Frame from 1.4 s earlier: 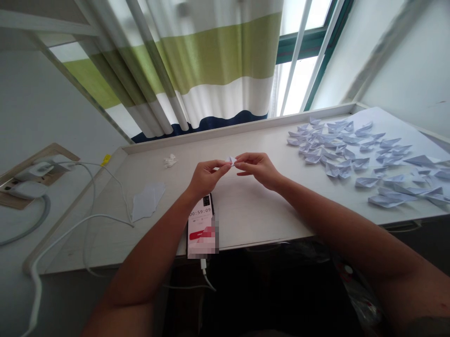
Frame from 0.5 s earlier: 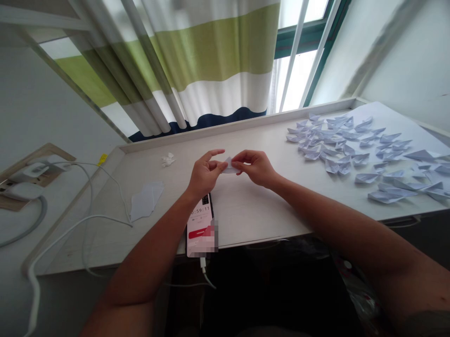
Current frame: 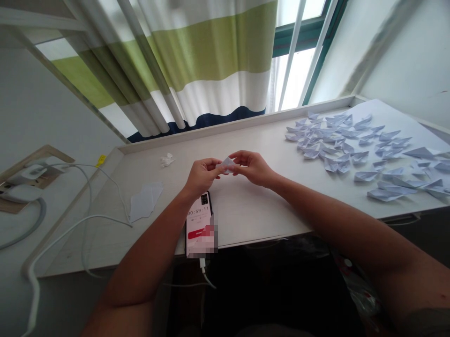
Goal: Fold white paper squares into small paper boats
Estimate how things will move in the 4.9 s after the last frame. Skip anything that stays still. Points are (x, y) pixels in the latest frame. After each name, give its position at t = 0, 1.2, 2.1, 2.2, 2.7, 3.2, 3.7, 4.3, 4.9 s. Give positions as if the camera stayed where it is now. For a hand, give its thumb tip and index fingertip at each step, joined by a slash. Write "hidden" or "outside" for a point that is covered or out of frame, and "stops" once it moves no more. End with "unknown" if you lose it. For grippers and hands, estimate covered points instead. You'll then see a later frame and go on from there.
left hand: (232, 166)/(227, 166) (230, 162)/(223, 158) (227, 160)/(221, 157) (229, 161)/(222, 160) (233, 167)/(229, 166) (230, 166)/(224, 158) (232, 163)/(226, 163) stops

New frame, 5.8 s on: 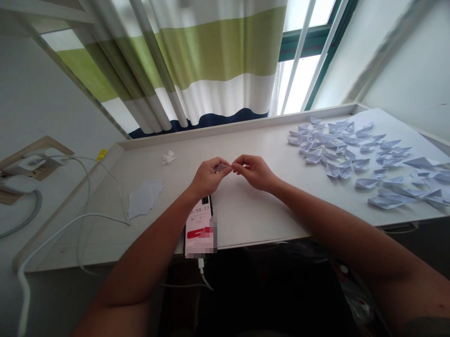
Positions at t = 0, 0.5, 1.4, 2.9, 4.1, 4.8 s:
small folded white paper boat: (221, 168) (223, 164) (223, 166) (228, 156) stops
left hand: (235, 168)/(232, 169) (235, 167)/(225, 156) (234, 166)/(228, 158) (228, 158)/(222, 159) (227, 156)/(220, 154) (228, 156)/(227, 159)
right hand: (229, 166)/(232, 170) (227, 168)/(229, 167) (229, 166)/(229, 172) (233, 158)/(232, 162) stops

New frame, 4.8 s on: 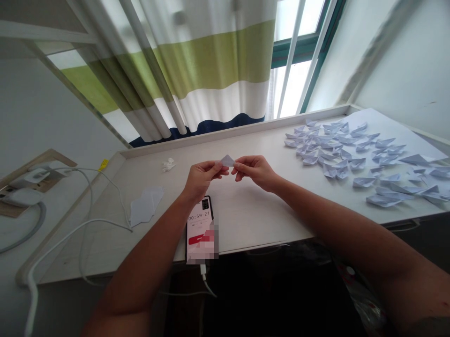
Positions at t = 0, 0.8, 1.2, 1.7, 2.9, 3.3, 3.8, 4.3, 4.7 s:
small folded white paper boat: (227, 161) (230, 161) (230, 165) (229, 166) (230, 166) (231, 169) (231, 168) (227, 170) (228, 172)
left hand: (226, 162)/(225, 165) (225, 165)/(225, 163) (229, 173)/(225, 160) (232, 175)/(227, 159) (232, 173)/(234, 163) (235, 170)/(237, 162) (238, 172)/(235, 163) (232, 168)/(227, 162) (238, 177)/(225, 154)

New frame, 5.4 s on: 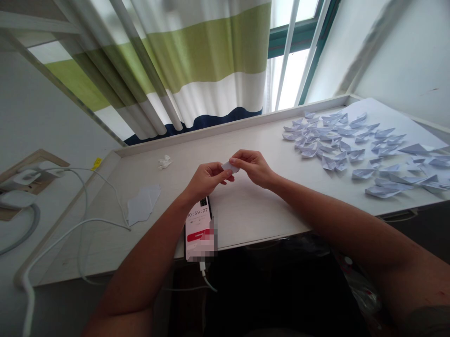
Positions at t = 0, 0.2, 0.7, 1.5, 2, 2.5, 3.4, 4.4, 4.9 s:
small folded white paper boat: (230, 168) (228, 168) (222, 164) (226, 164) (227, 161) (226, 162) (231, 161) stops
left hand: (236, 171)/(233, 174) (232, 166)/(231, 171) (227, 164)/(225, 158) (229, 161)/(222, 165) (229, 164)/(224, 163) (228, 163)/(224, 160) (231, 166)/(226, 163) stops
right hand: (228, 160)/(231, 167) (227, 161)/(227, 161) (225, 170)/(222, 166) (225, 163)/(229, 164) (227, 162)/(230, 162) (226, 161)/(230, 162) (226, 162)/(228, 162) (227, 163)/(227, 157) (226, 163)/(228, 161)

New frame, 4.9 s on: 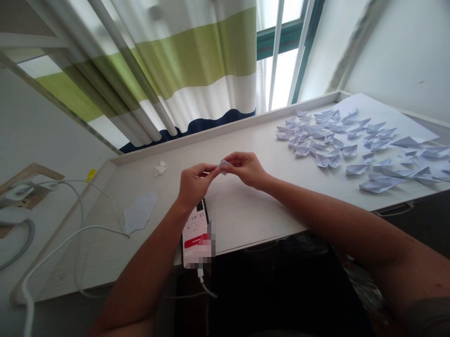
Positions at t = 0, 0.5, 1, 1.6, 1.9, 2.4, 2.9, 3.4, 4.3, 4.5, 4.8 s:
small folded white paper boat: (224, 167) (223, 170) (221, 167) (219, 165) (220, 165) (221, 170) (223, 176) (221, 168) stops

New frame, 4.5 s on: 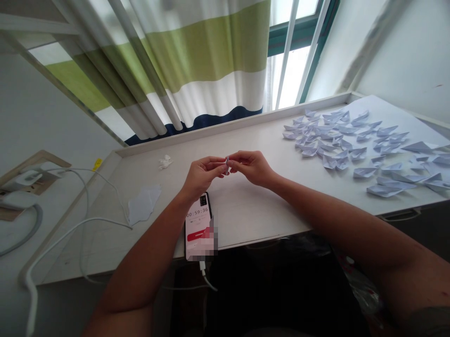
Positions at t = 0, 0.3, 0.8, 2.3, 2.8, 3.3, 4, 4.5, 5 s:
small folded white paper boat: (227, 166) (226, 165) (224, 164) (225, 157) (225, 160) (225, 161) (228, 165) (240, 157) (303, 134)
left hand: (231, 167)/(227, 162) (230, 164)/(226, 161) (230, 166)/(223, 161) (222, 156)/(217, 158) (221, 155)/(216, 154) (230, 162)/(219, 160) (233, 168)/(227, 172) (248, 153)/(244, 162) (310, 134)/(294, 137)
right hand: (225, 163)/(224, 164) (224, 165)/(222, 165) (224, 165)/(225, 165) (231, 150)/(235, 155) (224, 164)/(230, 162) (227, 163)/(234, 158) (224, 169)/(227, 162) (239, 157)/(242, 158) (300, 134)/(296, 131)

